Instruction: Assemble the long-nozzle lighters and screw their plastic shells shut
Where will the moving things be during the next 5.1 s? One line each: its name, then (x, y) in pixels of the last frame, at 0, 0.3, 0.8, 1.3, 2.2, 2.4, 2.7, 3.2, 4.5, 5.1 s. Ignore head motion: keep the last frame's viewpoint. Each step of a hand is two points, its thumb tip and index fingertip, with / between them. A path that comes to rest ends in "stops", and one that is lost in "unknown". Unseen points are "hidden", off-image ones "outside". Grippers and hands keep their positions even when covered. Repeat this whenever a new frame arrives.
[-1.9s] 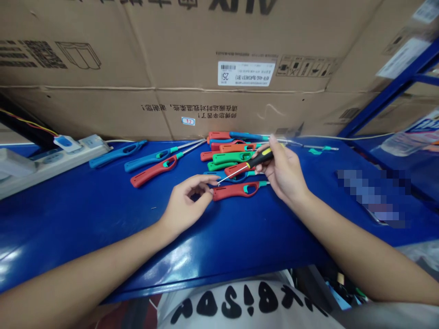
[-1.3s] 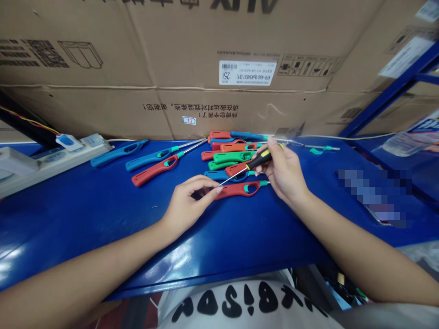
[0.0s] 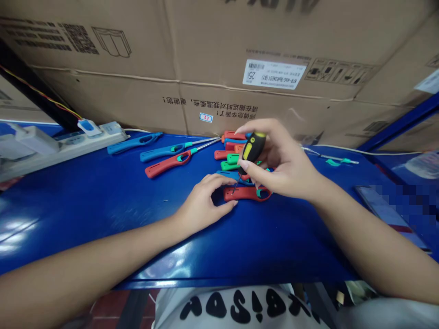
left hand: (235, 202)/(237, 186) (231, 201)/(238, 189) (231, 200)/(235, 193) stops
right hand: (240, 170)/(238, 134) (236, 172)/(233, 138) (239, 173)/(231, 144) (240, 180)/(229, 153) (246, 171)/(242, 142) (243, 171)/(240, 143) (243, 171)/(239, 143) (243, 168)/(242, 140) (246, 175)/(243, 147) (242, 178)/(234, 152)

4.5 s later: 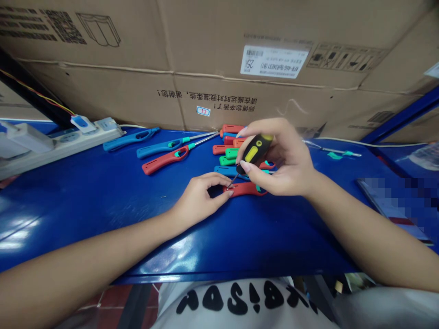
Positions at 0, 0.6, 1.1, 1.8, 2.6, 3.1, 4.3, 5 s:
black and yellow screwdriver: (245, 164) (241, 165) (234, 162) (235, 163) (236, 164) (236, 164) (239, 166) (234, 163)
right hand: (244, 169)/(240, 139) (240, 173)/(231, 145) (229, 166)/(223, 136) (236, 154)/(219, 134) (230, 164)/(219, 144) (232, 161)/(220, 139) (234, 157)/(223, 138) (237, 153)/(222, 141)

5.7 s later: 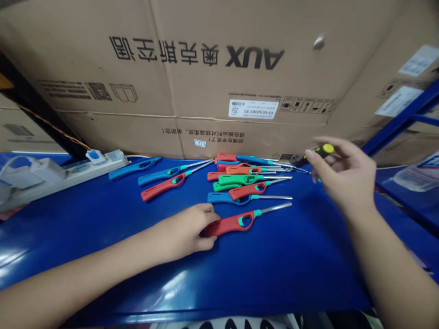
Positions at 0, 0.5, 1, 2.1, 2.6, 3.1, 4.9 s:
black and yellow screwdriver: (309, 157) (347, 160) (306, 194) (312, 202) stops
red long-nozzle lighter: (241, 222) (245, 157) (241, 159) stops
blue lighter shell half: (134, 168) (134, 168) (134, 168) (134, 168) (127, 168) (138, 159) (235, 232)
blue lighter shell cover half: (134, 166) (134, 166) (134, 166) hidden (130, 165) (139, 157) (233, 211)
metal nozzle with wires: (320, 175) (320, 175) (320, 175) hidden (331, 164) (328, 195) (321, 188)
left hand: (213, 238)/(220, 230) (221, 164)/(221, 159) (224, 168)/(226, 162) (173, 169)/(172, 165) (134, 174)/(132, 167) (143, 165)/(138, 160) (226, 239)/(238, 232)
right hand: (306, 153)/(312, 141) (377, 138)/(368, 142) (289, 192)/(291, 192) unknown

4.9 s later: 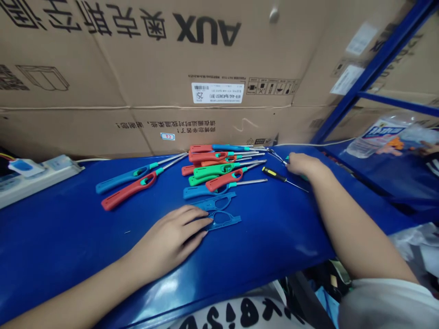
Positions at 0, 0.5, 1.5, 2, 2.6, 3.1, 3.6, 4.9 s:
blue lighter shell half: (211, 224) (208, 224) (202, 229) (202, 230) (204, 229) (208, 222) stops
metal nozzle with wires: (292, 167) (255, 164) (214, 220) (215, 222) (216, 221) (217, 205) (237, 215) (234, 217)
left hand: (204, 232)/(216, 223) (198, 217)/(196, 187) (204, 223)/(206, 222) (210, 229)/(208, 224) (207, 228)/(210, 226) (206, 229)/(208, 199) (204, 218)/(210, 210) (203, 219)/(210, 216)
right hand: (286, 167)/(286, 164) (256, 168)/(256, 167) (221, 224)/(213, 219) (222, 224)/(212, 221) (225, 222)/(216, 219) (236, 206)/(217, 205) (244, 215)/(241, 218) (249, 216)/(248, 226)

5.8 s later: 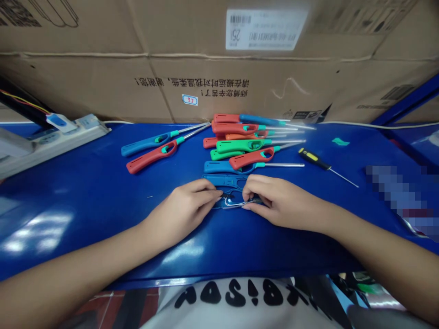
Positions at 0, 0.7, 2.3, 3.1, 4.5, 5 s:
metal nozzle with wires: (250, 203) (249, 204) (272, 198) stops
teal plastic trigger: (340, 142) (340, 142) (340, 142) hidden (233, 202) (233, 201)
left hand: (219, 199)/(227, 197) (220, 213)/(228, 200) (215, 212)/(237, 206) (218, 211)/(231, 199) (223, 212)/(229, 201) (223, 211)/(230, 200)
right hand: (246, 206)/(248, 204) (244, 215)/(253, 211) (271, 169)/(264, 170) unknown

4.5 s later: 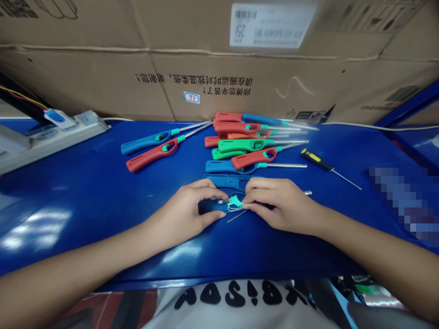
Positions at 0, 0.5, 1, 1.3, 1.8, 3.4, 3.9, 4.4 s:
small translucent gas tank: hidden hidden hidden hidden hidden hidden (330, 116) (231, 205)
left hand: (224, 212)/(231, 201) (225, 212)/(232, 201) (225, 212)/(234, 201) (225, 214)/(233, 204) (224, 213)/(228, 201) (220, 210)/(232, 200) (221, 208)/(234, 198) (233, 212)/(241, 210)
right hand: (246, 205)/(245, 210) (254, 208)/(246, 208) (252, 206)/(248, 209) (251, 208)/(247, 209) (311, 135)/(302, 131) unknown

